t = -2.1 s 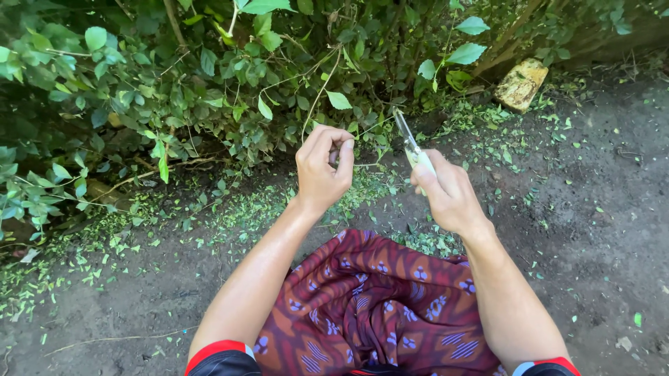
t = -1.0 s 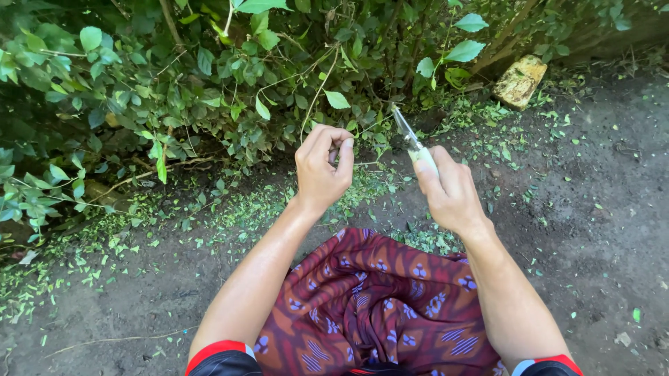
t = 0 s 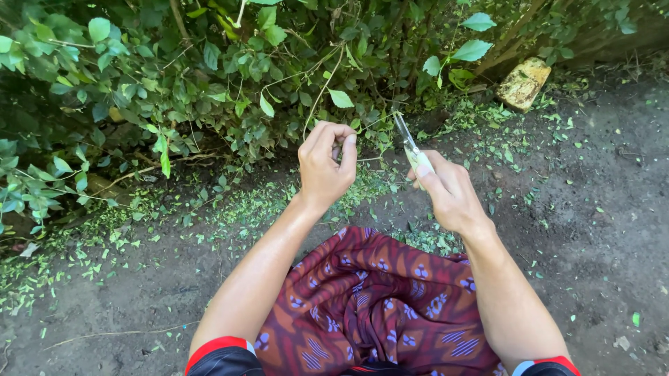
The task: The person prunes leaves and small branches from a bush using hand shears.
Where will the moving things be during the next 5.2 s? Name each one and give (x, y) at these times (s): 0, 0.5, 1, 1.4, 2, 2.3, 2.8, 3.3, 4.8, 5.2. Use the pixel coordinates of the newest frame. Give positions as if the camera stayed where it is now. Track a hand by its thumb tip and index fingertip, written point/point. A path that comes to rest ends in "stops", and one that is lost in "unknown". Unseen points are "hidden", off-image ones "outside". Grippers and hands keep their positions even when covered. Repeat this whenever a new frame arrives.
right hand: (421, 166)/(413, 166) (418, 165)/(416, 167) (423, 162)/(414, 151) (418, 164)/(409, 155) (422, 163)/(412, 162) (418, 165)/(410, 161) (420, 164)/(415, 169) (414, 168)/(414, 157) (416, 169)/(413, 161) (416, 171)/(421, 167)

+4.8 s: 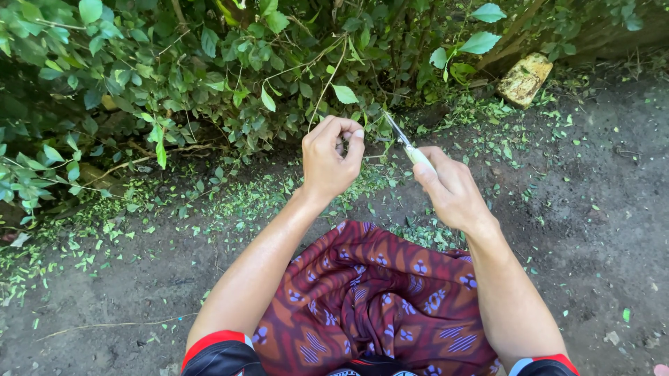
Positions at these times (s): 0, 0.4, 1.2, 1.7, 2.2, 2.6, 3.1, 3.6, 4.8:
pruning shears with pale green handles: (410, 149) (410, 149) (405, 160) (406, 157) (402, 160) (395, 159) (400, 153) (406, 146) (398, 153)
thin leafy branch: (359, 128) (359, 128) (358, 117) (358, 122) (352, 119) (351, 117) (358, 122) stops
left hand: (357, 133)/(357, 133) (357, 131)/(357, 133) (356, 127)/(362, 113) (358, 135)/(361, 125) (353, 134)/(360, 116) (354, 132)/(355, 114) (367, 139)/(368, 120) (365, 139)/(366, 120) (363, 134)/(366, 112)
right hand: (418, 164)/(415, 155) (418, 166)/(423, 161) (425, 163)/(395, 174) (425, 164)/(396, 176) (420, 169)/(398, 183) (405, 170)/(389, 172) (408, 164)/(395, 159) (417, 159)/(401, 162) (403, 165)/(399, 152)

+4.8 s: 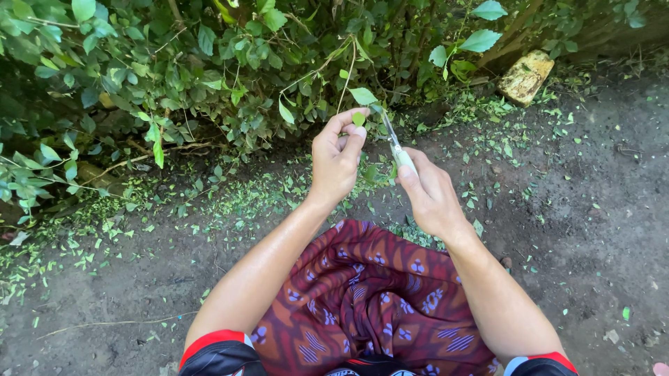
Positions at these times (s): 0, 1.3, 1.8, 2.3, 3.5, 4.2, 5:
left hand: (364, 133)/(366, 111) (364, 136)/(363, 123) (366, 138)/(366, 126) (368, 136)/(367, 126) (356, 131)/(354, 132) stops
right hand: (403, 166)/(399, 152) (402, 167)/(392, 158) (412, 158)/(405, 171) (405, 168)/(393, 165) (422, 162)/(404, 167) (421, 161)/(411, 173) (415, 163)/(411, 177)

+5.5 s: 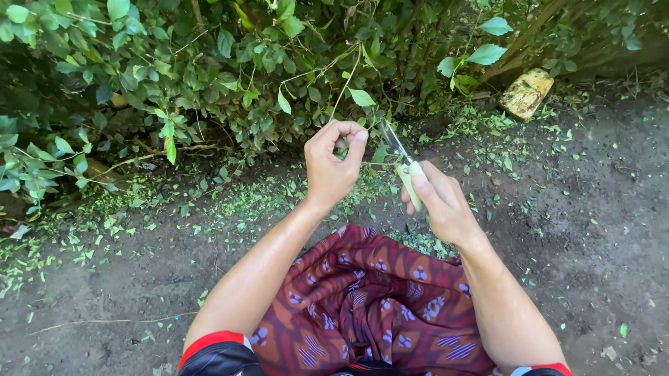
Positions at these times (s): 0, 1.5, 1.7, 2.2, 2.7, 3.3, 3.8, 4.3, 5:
pruning shears with pale green handles: (408, 166) (404, 170) (403, 170) (407, 165) (420, 156) (413, 167) (421, 161) (409, 167) (413, 164)
right hand: (416, 174)/(404, 184) (410, 177)/(404, 192) (410, 177)/(405, 190) (414, 173)/(408, 187) (431, 168)/(417, 173) (424, 177)/(410, 181) (429, 169)/(425, 183) (417, 179)/(405, 172) (421, 174)/(411, 177)

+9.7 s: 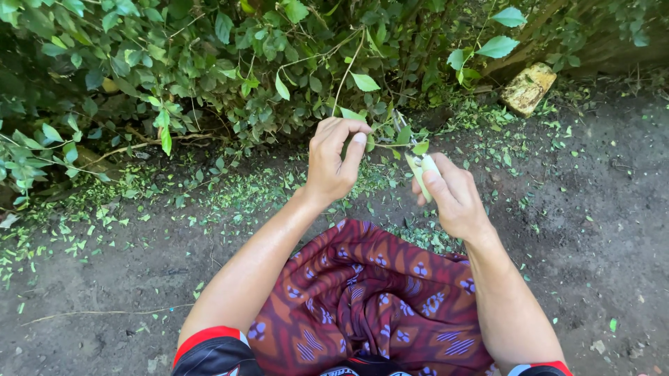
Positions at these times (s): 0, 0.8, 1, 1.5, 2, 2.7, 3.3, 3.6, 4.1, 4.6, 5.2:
left hand: (361, 136)/(364, 133) (372, 144)/(370, 139) (373, 146)/(368, 144) (370, 136)/(365, 135) stops

